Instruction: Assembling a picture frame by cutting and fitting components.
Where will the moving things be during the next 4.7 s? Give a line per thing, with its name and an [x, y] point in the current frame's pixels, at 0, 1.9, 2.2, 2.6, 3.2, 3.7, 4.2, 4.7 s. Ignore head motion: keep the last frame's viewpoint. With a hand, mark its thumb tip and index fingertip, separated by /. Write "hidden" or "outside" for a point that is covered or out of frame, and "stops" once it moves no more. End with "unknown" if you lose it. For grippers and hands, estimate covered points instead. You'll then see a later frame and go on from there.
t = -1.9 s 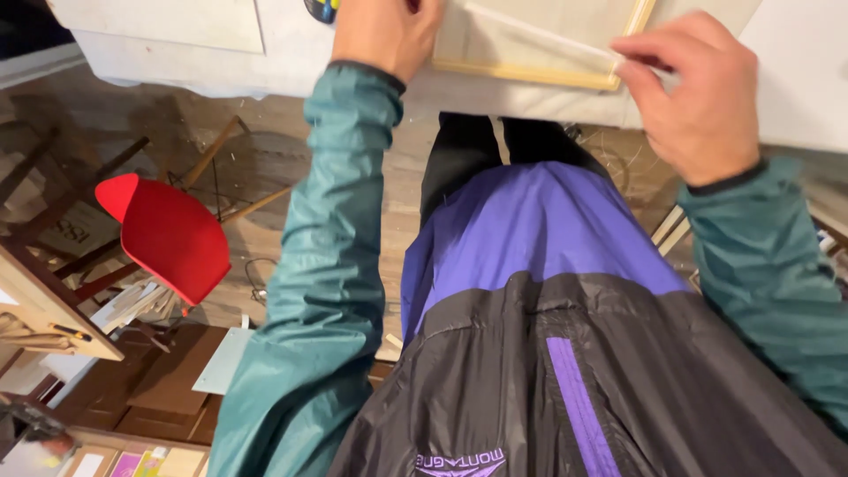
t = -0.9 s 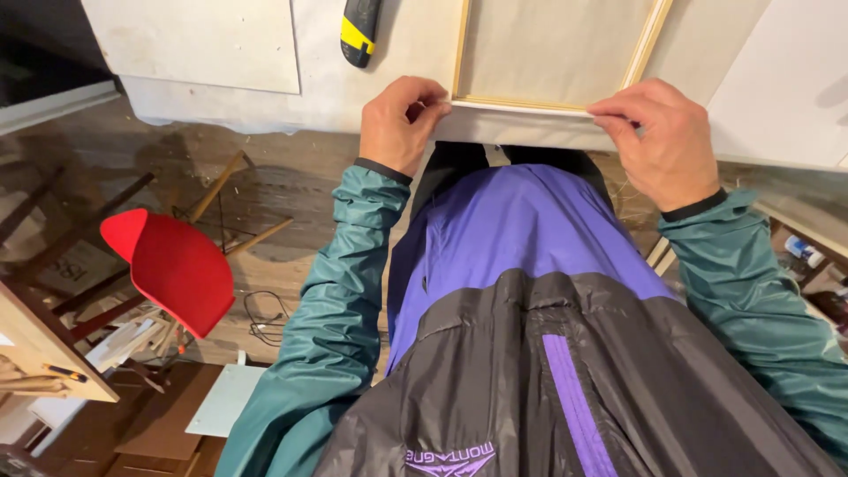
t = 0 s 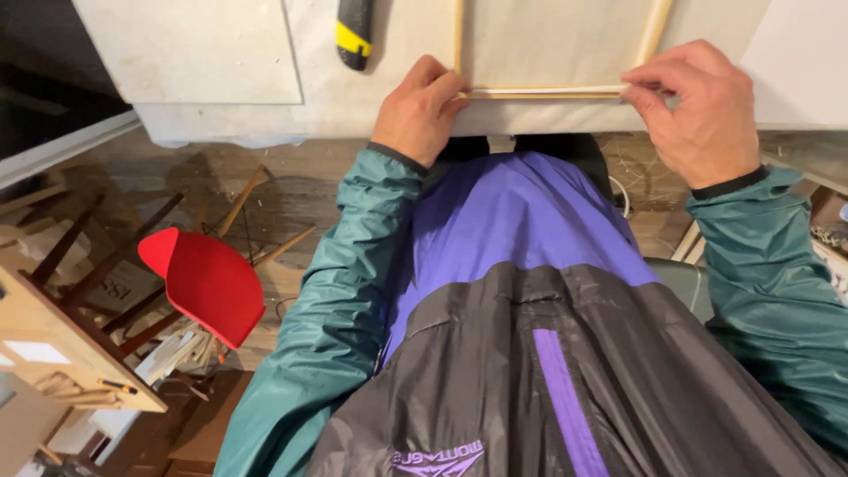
long thin white strip: [559, 90] [289, 141] [405, 146] [484, 162] [496, 184] [417, 213] [480, 196] [393, 261]
yellow and black utility knife: [354, 27] hidden [492, 90] [609, 122] [549, 148] [612, 144] [593, 177] [551, 296]
left hand: [463, 100]/[463, 89] [283, 152]/[292, 141] [392, 160]/[404, 151] [428, 191]/[424, 175] [506, 213]/[503, 181] [489, 194]/[491, 177] [481, 210]/[483, 191] [482, 285]/[472, 277]

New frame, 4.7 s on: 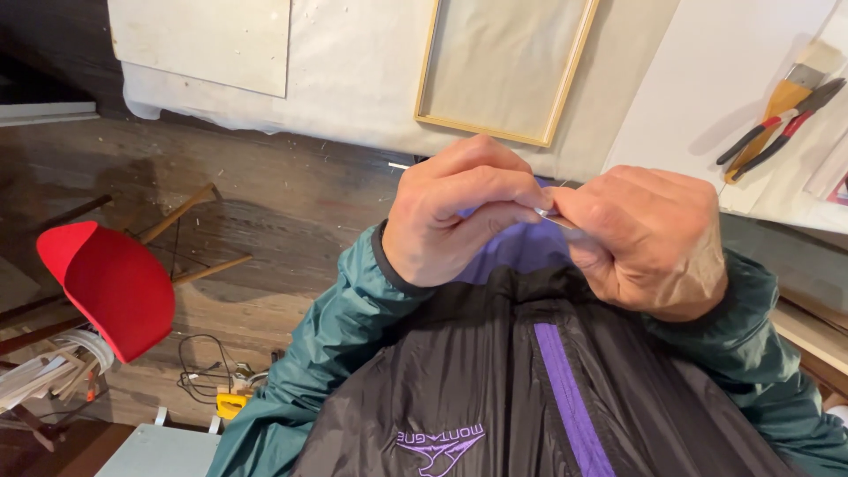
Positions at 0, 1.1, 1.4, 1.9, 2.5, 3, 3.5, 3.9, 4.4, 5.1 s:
long thin white strip: [464, 187] [424, 161] [427, 163] [424, 169] [493, 157] [493, 152] [497, 151] [502, 155] [480, 157] [368, 165]
yellow and black utility knife: [583, 235] [578, 237] [578, 236] [583, 227] [556, 177] [547, 177] [548, 178] [551, 178] [530, 183] [437, 179]
left hand: [535, 215]/[537, 197] [538, 228]/[540, 207] [541, 228]/[544, 209] [538, 218]/[538, 203] [489, 165]/[489, 163] [486, 163]/[488, 160] [489, 160]/[492, 161] [491, 162]/[495, 168] [472, 166]/[470, 170] [363, 179]/[367, 167]
right hand: [558, 220]/[554, 194] [559, 235]/[558, 203] [553, 240]/[557, 206] [581, 215]/[565, 199] [538, 188]/[553, 144] [533, 201]/[540, 150] [536, 201]/[540, 149] [540, 203]/[543, 152] [518, 204]/[520, 155] [435, 197]/[404, 152]

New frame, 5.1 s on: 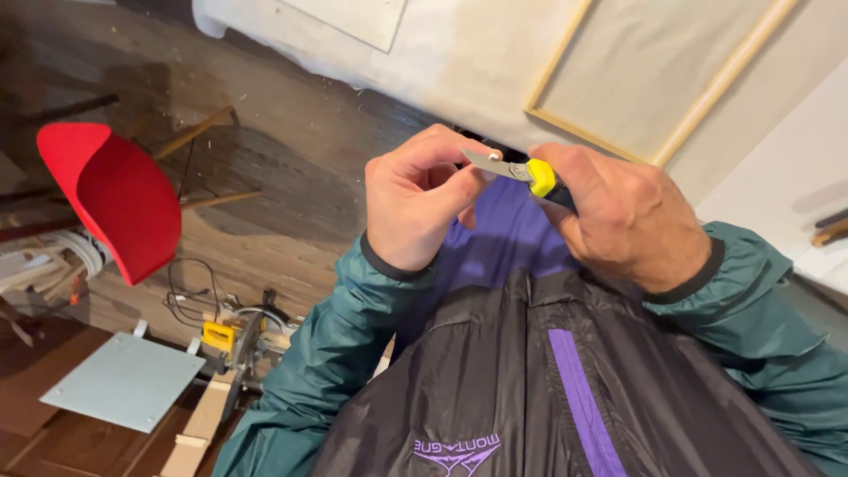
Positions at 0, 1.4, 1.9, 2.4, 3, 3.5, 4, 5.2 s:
long thin white strip: [493, 156] [352, 55] [645, 137] [654, 152] [647, 151] [639, 148] [639, 149] [675, 149]
yellow and black utility knife: [543, 179] [458, 43] [458, 43] [484, 0] outside outside [508, 28] [530, 11]
left hand: [482, 171]/[492, 159] [300, 22]/[301, 15] [572, 27]/[570, 5] [509, 65]/[538, 49] [565, 82]/[587, 73] [564, 76]/[592, 70] [494, 38]/[536, 17] [518, 40]/[558, 2]
right hand: [549, 203]/[538, 151] [444, 131]/[451, 68] [659, 151]/[668, 136] [724, 191]/[717, 178] [704, 187]/[696, 168] [689, 182]/[677, 162] [688, 183]/[679, 163] [755, 188]/[740, 182]

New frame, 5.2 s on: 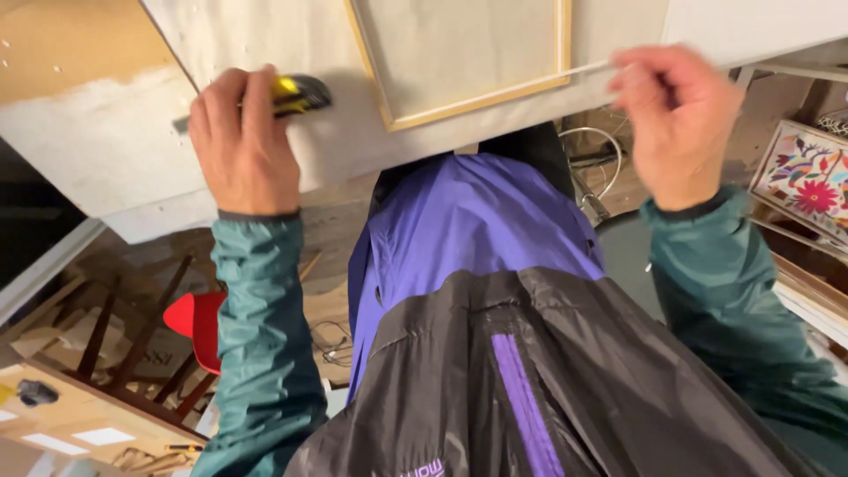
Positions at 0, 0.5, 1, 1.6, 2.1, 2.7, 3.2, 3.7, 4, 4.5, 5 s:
long thin white strip: [510, 90] [513, 88] [487, 94] [489, 97] [488, 99] [485, 99] [483, 96] [486, 98] [468, 99] [439, 110] [442, 113]
yellow and black utility knife: [272, 98] [670, 111] [610, 122] [558, 130] [553, 129] [552, 129] [562, 131] [640, 57] [653, 60] [577, 67] [571, 43]
short white strip offcut: hidden hidden hidden hidden hidden hidden hidden hidden [596, 72] [623, 19] [623, 19]
left hand: [285, 126]/[274, 82] [512, 136]/[530, 101] [540, 86]/[542, 72] [541, 88]/[537, 78] [538, 90]/[534, 79] [536, 90]/[531, 78] [535, 89]/[529, 76] [534, 89]/[526, 76] [520, 96]/[521, 75] [482, 109]/[480, 90] [476, 120]/[492, 86]
right hand: [625, 72]/[614, 65] [722, 84]/[651, 88] [600, 131]/[602, 123] [540, 148]/[563, 112] [535, 148]/[559, 116] [535, 149]/[558, 119] [544, 146]/[568, 123] [590, 56]/[620, 45] [619, 53]/[638, 51] [543, 80]/[566, 68] [533, 63]/[555, 38]

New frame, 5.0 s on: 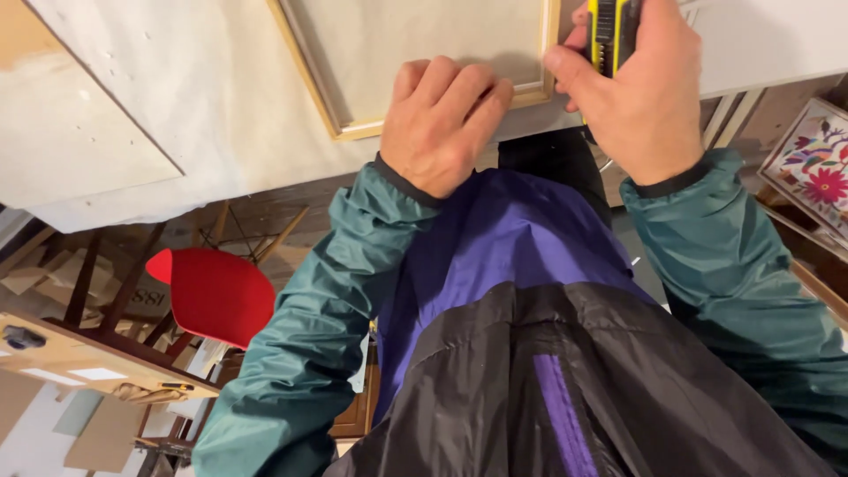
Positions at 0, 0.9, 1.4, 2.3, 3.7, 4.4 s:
long thin white strip: [444, 109] [443, 106] [474, 98] [486, 100] [270, 182] [130, 175]
yellow and black utility knife: [610, 33] [608, 40] outside [623, 51] [643, 139] [170, 203]
left hand: [484, 119]/[507, 81] [480, 120]/[502, 88] [474, 118]/[461, 107] [450, 102]/[444, 102] [275, 148]/[245, 142] [156, 209]/[112, 172]
right hand: [557, 52]/[588, 23] [553, 38]/[574, 44] [738, 31]/outside [636, 78]/[641, 40] [620, 155]/[635, 135] [199, 210]/[140, 181]

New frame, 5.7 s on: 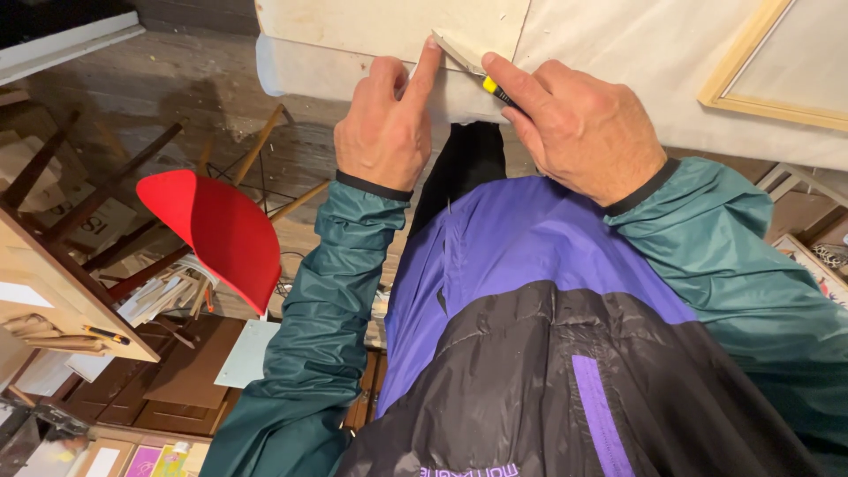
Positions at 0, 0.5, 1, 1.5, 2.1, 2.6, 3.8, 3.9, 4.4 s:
long thin white strip: [432, 41] [432, 41] [432, 40] [428, 39] [418, 54] [784, 107] outside outside outside
yellow and black utility knife: [500, 90] [500, 88] [492, 85] [490, 81] [548, 71] [719, 56] stops
left hand: [410, 104]/[434, 40] [409, 101]/[433, 40] [411, 102]/[431, 39] [408, 98]/[427, 38] [404, 92]/[412, 32] [738, 109]/[832, 52] [774, 46]/outside [771, 50]/[835, 30] [796, 41]/[834, 19]
right hand: [510, 113]/[488, 58] [513, 112]/[487, 57] [511, 116]/[493, 50] [510, 113]/[491, 45] [558, 111]/[568, 35] [839, 113]/outside outside outside outside

